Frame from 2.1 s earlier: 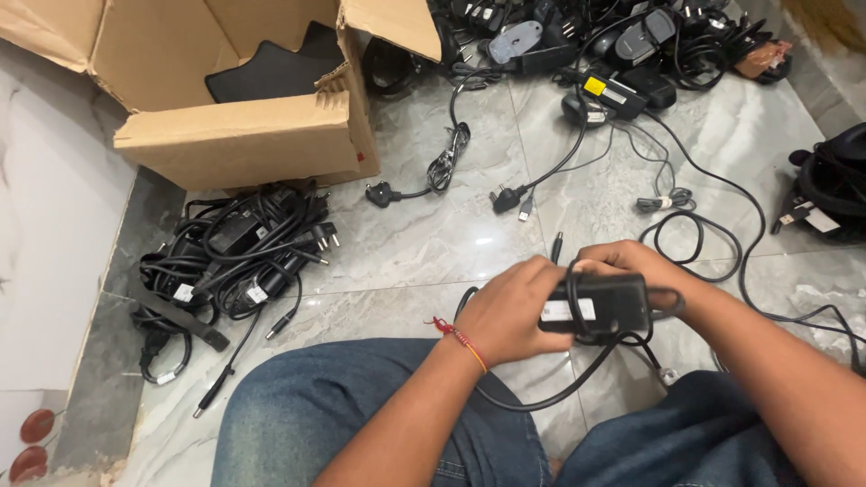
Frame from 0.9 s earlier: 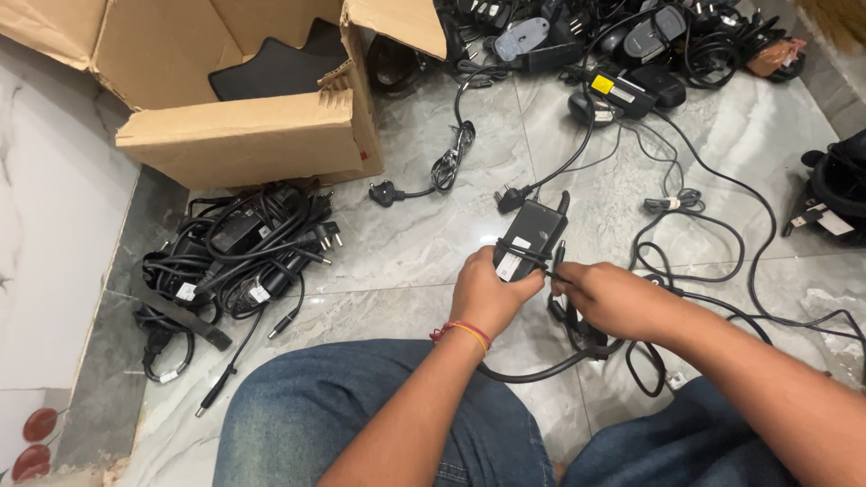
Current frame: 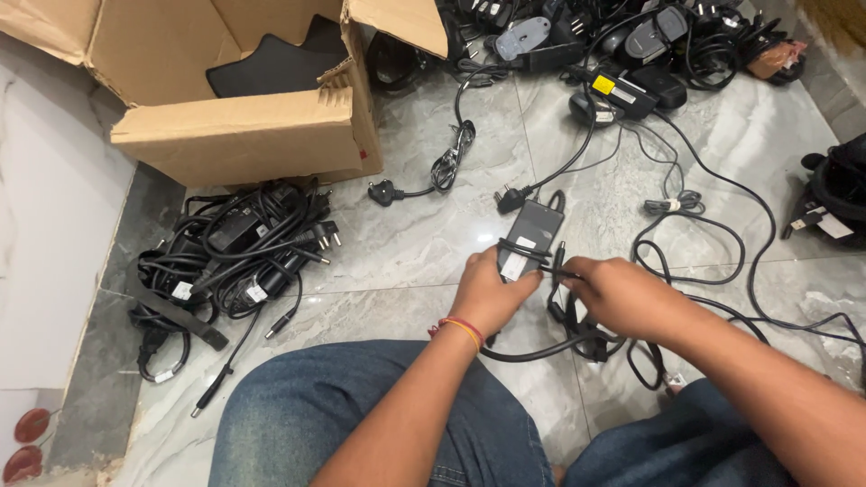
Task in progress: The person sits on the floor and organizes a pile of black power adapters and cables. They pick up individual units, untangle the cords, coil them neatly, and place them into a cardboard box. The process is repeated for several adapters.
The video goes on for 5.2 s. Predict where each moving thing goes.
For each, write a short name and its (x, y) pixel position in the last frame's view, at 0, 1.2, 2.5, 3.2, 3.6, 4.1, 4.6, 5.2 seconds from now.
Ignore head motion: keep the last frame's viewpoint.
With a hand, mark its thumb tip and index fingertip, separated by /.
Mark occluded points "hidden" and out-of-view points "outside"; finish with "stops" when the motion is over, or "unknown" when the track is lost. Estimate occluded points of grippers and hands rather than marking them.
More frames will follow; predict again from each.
black laptop power adapter with white label and cords: (528, 243) (540, 297) (564, 334) (548, 316) (582, 311) (584, 318) (574, 304) (543, 271)
left hand: (538, 273)/(517, 256) (528, 325)/(528, 269) (578, 365)/(535, 314) (544, 256)/(525, 296) (585, 350)/(569, 309) (586, 359)/(561, 288) (579, 339)/(550, 263) (540, 308)/(530, 240)
right hand: (564, 285)/(562, 276) (560, 309)/(556, 295) (575, 295)/(577, 292) (573, 264)/(568, 261) (580, 265)/(582, 259) (578, 260)/(583, 256) (579, 256)/(581, 253) (635, 230)/(612, 214)

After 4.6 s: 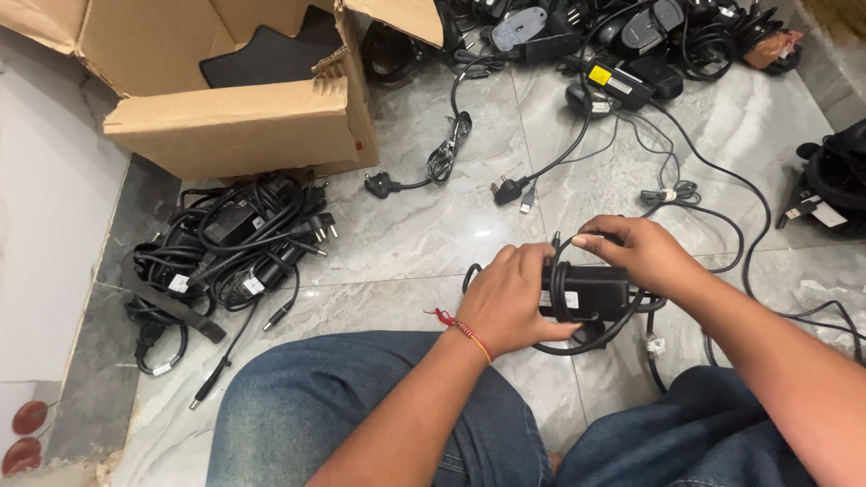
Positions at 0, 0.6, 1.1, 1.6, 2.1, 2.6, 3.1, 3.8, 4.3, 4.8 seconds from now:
black laptop power adapter with white label and cords: (574, 294) (543, 260) (536, 257) (508, 236) (508, 233) (510, 234) (500, 245) (513, 273) (466, 244) (509, 259)
left hand: (578, 327)/(549, 252) (540, 297)/(529, 229) (531, 289)/(522, 225) (515, 270)/(482, 213) (515, 268)/(481, 212) (521, 270)/(484, 213) (507, 280)/(476, 222) (507, 303)/(502, 250) (462, 270)/(444, 223) (508, 291)/(493, 238)
right hand: (579, 245)/(581, 243) (635, 219)/(611, 203) (619, 258)/(606, 231) (615, 260)/(607, 226) (623, 294)/(621, 276) (599, 259)/(603, 232) (611, 233)/(599, 214) (626, 216)/(618, 214) (664, 220)/(663, 198) (668, 175)/(652, 196)

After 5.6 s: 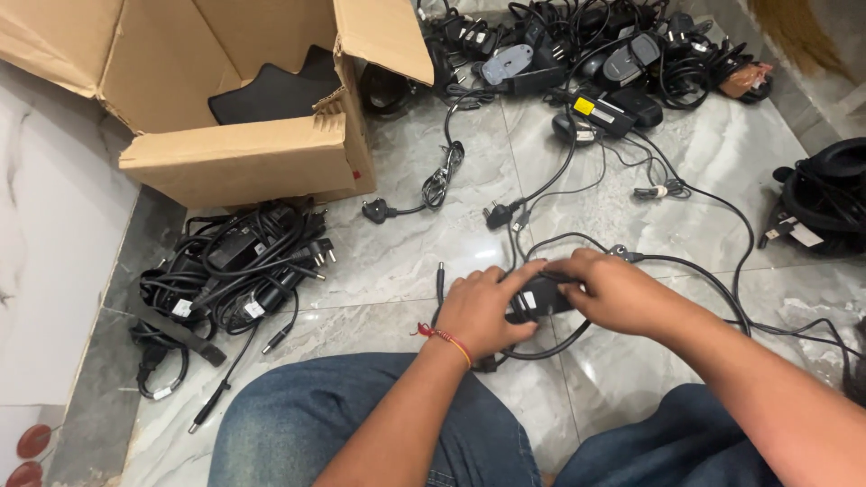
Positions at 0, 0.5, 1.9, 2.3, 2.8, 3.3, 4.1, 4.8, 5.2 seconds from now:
black laptop power adapter with white label and cords: (532, 299) (488, 253) (463, 245) (473, 255) (480, 264) (509, 294) (535, 294) (530, 259) (494, 239)
left hand: (531, 329)/(536, 260) (496, 283)/(470, 232) (481, 270)/(439, 229) (488, 279)/(452, 240) (487, 292)/(465, 247) (506, 324)/(509, 271) (530, 327)/(531, 262) (537, 292)/(505, 224) (516, 266)/(461, 223)
right hand: (567, 289)/(555, 267) (618, 237)/(617, 238) (609, 292)/(605, 295) (536, 356)/(504, 326) (635, 271)/(618, 246) (632, 228)/(635, 189) (572, 268)/(561, 221) (553, 275)/(548, 267) (536, 286)/(531, 281)

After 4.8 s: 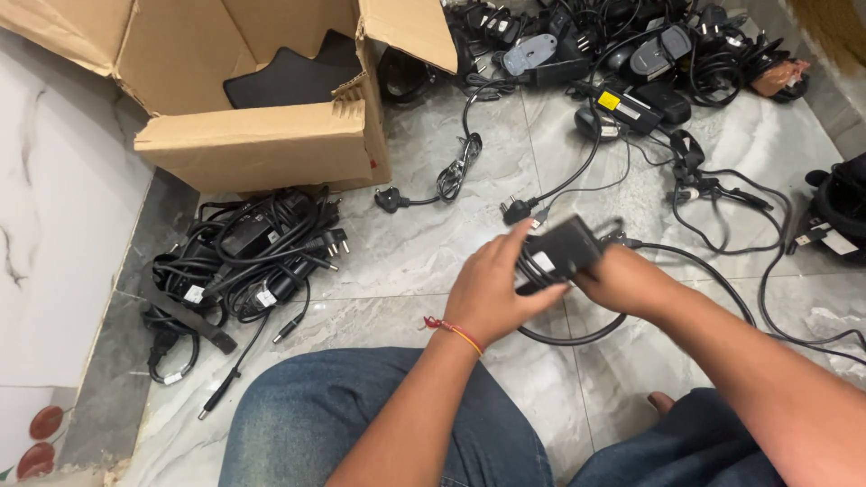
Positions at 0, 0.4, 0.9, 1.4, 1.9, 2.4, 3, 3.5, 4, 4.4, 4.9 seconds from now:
black laptop power adapter with white label and cords: (552, 257) (517, 235) (538, 296) (558, 307) (565, 247) (625, 248) (612, 297) (581, 329) (578, 333) (581, 334) (588, 312)
left hand: (562, 292)/(530, 221) (538, 264)/(482, 218) (538, 331)/(531, 253) (537, 336)/(550, 251) (541, 287)/(533, 288) (434, 227)/(417, 214) (534, 327)/(518, 273) (540, 341)/(537, 261) (538, 328)/(555, 296) (556, 333)/(560, 292) (569, 335)/(562, 285)
right hand: (574, 274)/(569, 265) (559, 285)/(554, 280) (556, 315)/(557, 288) (549, 330)/(546, 282) (565, 255)/(578, 220) (630, 269)/(632, 219) (615, 307)/(625, 266) (573, 331)/(572, 297) (583, 316)/(570, 296) (590, 301)/(572, 291) (598, 275)/(580, 278)

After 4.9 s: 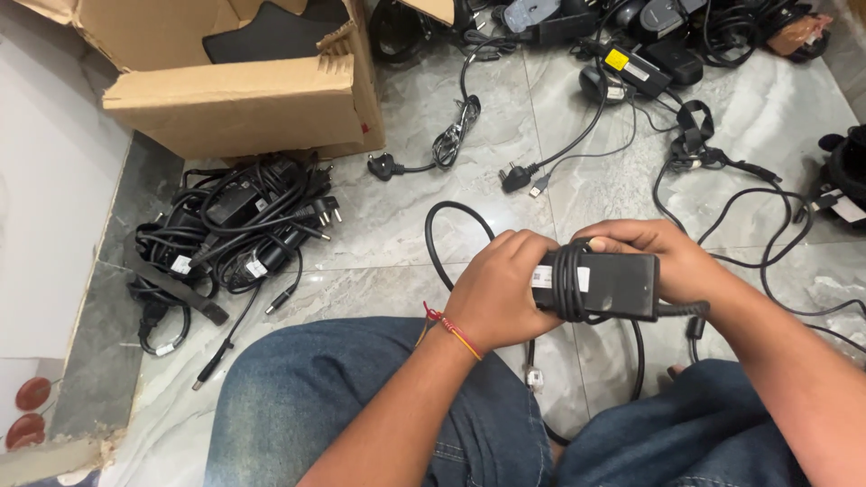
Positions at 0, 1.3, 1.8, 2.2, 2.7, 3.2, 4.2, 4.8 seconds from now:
black laptop power adapter with white label and cords: (585, 284) (524, 267) (549, 284) (564, 301) (577, 300) (563, 262) (514, 241) (512, 278)
left hand: (564, 308)/(557, 255) (506, 301)/(488, 259) (515, 309)/(517, 266) (521, 317)/(545, 270) (530, 308)/(558, 261) (532, 285)/(533, 236) (500, 272)/(484, 248) (491, 300)/(480, 272)
right hand: (596, 246)/(578, 249) (566, 324)/(574, 308) (580, 260)/(580, 245) (578, 265)/(574, 260) (594, 263)/(579, 271) (588, 277)/(578, 271) (540, 304)/(553, 303) (569, 317)/(575, 303)

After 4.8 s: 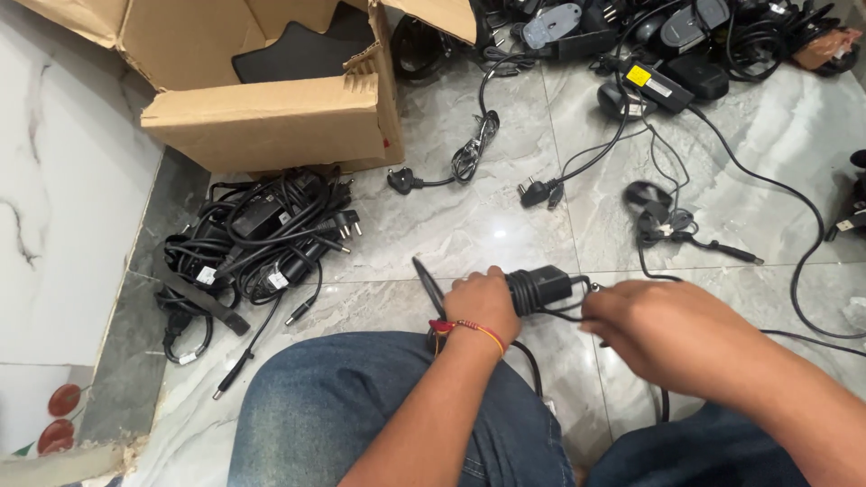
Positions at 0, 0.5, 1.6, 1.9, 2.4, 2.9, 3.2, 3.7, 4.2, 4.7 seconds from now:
black laptop power adapter with white label and cords: (528, 291) (548, 303) (575, 308) (570, 283) (496, 231) (500, 245) (506, 252) (534, 273) (558, 311) (576, 317)
left hand: (506, 312)/(494, 284) (510, 313)/(517, 288) (529, 311)/(556, 279) (539, 306)/(566, 240) (504, 269)/(484, 220) (494, 274)/(479, 242) (497, 281)/(486, 247) (507, 298)/(506, 256) (526, 317)/(538, 285) (530, 321)/(568, 284)
right hand: (588, 333)/(594, 319) (587, 277)/(586, 267) (596, 281)/(580, 284) (585, 293)/(572, 299) (580, 327)/(566, 310) (580, 339)/(574, 331) (585, 348)/(578, 335) (593, 299)/(598, 280) (585, 268)/(585, 256) (596, 273)/(591, 268)

